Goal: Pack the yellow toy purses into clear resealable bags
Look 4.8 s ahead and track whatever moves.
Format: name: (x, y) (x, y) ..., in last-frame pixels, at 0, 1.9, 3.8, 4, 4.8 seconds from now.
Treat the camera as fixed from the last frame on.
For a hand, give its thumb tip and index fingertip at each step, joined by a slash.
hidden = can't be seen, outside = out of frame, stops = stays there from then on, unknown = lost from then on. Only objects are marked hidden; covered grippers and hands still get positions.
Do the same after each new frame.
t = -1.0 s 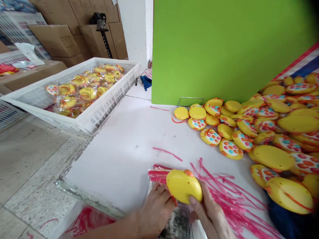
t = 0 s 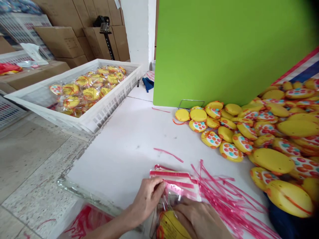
yellow toy purse: (172, 226) (177, 216) hidden hidden hidden
stack of clear resealable bags: (175, 211) (175, 211) (171, 219) (162, 216) (147, 205)
left hand: (167, 181)/(164, 197) (164, 184)/(165, 188) (154, 198)/(151, 176) (150, 197)/(148, 174) (143, 192)/(144, 170)

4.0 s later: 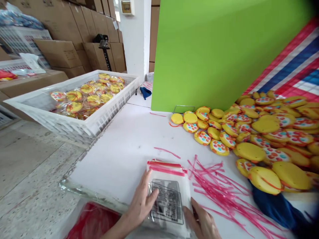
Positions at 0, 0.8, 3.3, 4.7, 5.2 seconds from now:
yellow toy purse: (265, 180) (265, 180) (183, 132) (176, 170) (171, 190)
stack of clear resealable bags: (167, 199) (155, 193) (166, 191) stops
left hand: (154, 188)/(151, 169) (147, 186)/(147, 166) (169, 173)/(169, 179) (158, 166)/(160, 167) (163, 165)/(164, 171)

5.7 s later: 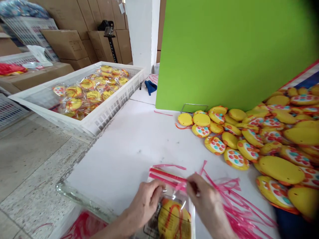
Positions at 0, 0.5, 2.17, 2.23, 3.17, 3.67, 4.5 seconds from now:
yellow toy purse: (281, 170) (281, 170) hidden (289, 181) (184, 204) (178, 192) (172, 219)
left hand: (163, 186)/(167, 194) (161, 186)/(164, 191) (172, 198)/(177, 191) (172, 198)/(175, 194) (171, 198)/(171, 202) (156, 184)/(158, 179) (166, 187)/(169, 196)

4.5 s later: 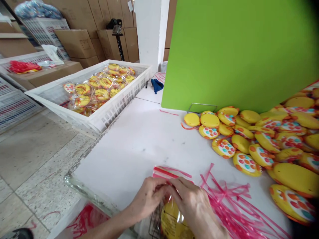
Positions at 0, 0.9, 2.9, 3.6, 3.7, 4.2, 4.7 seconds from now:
yellow toy purse: (175, 221) (188, 223) hidden hidden hidden hidden hidden
yellow toy purse: (296, 179) (296, 179) (286, 169) (195, 208) (186, 221) (178, 193) (180, 214)
left hand: (170, 188)/(173, 197) (166, 183)/(167, 189) (173, 197)/(176, 196) (167, 198)/(175, 180) (169, 197)/(176, 193) (174, 203)/(174, 208) (167, 184)/(167, 190)

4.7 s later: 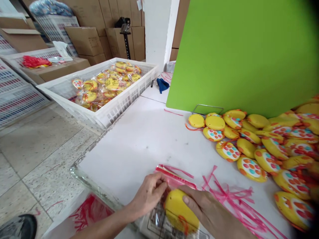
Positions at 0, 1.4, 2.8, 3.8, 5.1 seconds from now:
yellow toy purse: (181, 211) (184, 219) (199, 217) hidden hidden
yellow toy purse: hidden hidden hidden (262, 155) (194, 163)
clear resealable bag: (167, 214) (173, 213) (172, 204) hidden hidden
left hand: (170, 181)/(169, 188) (167, 184)/(167, 187) (155, 175)/(149, 177) (172, 192)/(181, 188) (171, 193)/(175, 190)
right hand: (184, 199)/(178, 199) (233, 218)/(227, 209) (204, 218)/(200, 217) (265, 161)/(272, 153) (204, 160)/(197, 155)

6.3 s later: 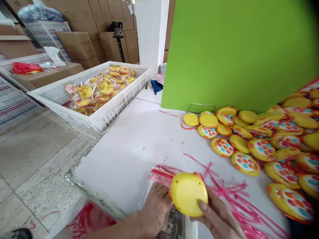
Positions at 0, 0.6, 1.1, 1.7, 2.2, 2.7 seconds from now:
yellow toy purse: hidden (177, 195) (179, 201) (172, 223) (177, 226) (180, 226)
clear resealable bag: hidden hidden (163, 219) (164, 216) (173, 214) (173, 216)
left hand: (175, 201)/(178, 202) (176, 214)/(173, 218) (157, 185)/(157, 191) (167, 191)/(169, 196) (164, 187)/(166, 198) (169, 187)/(167, 193)

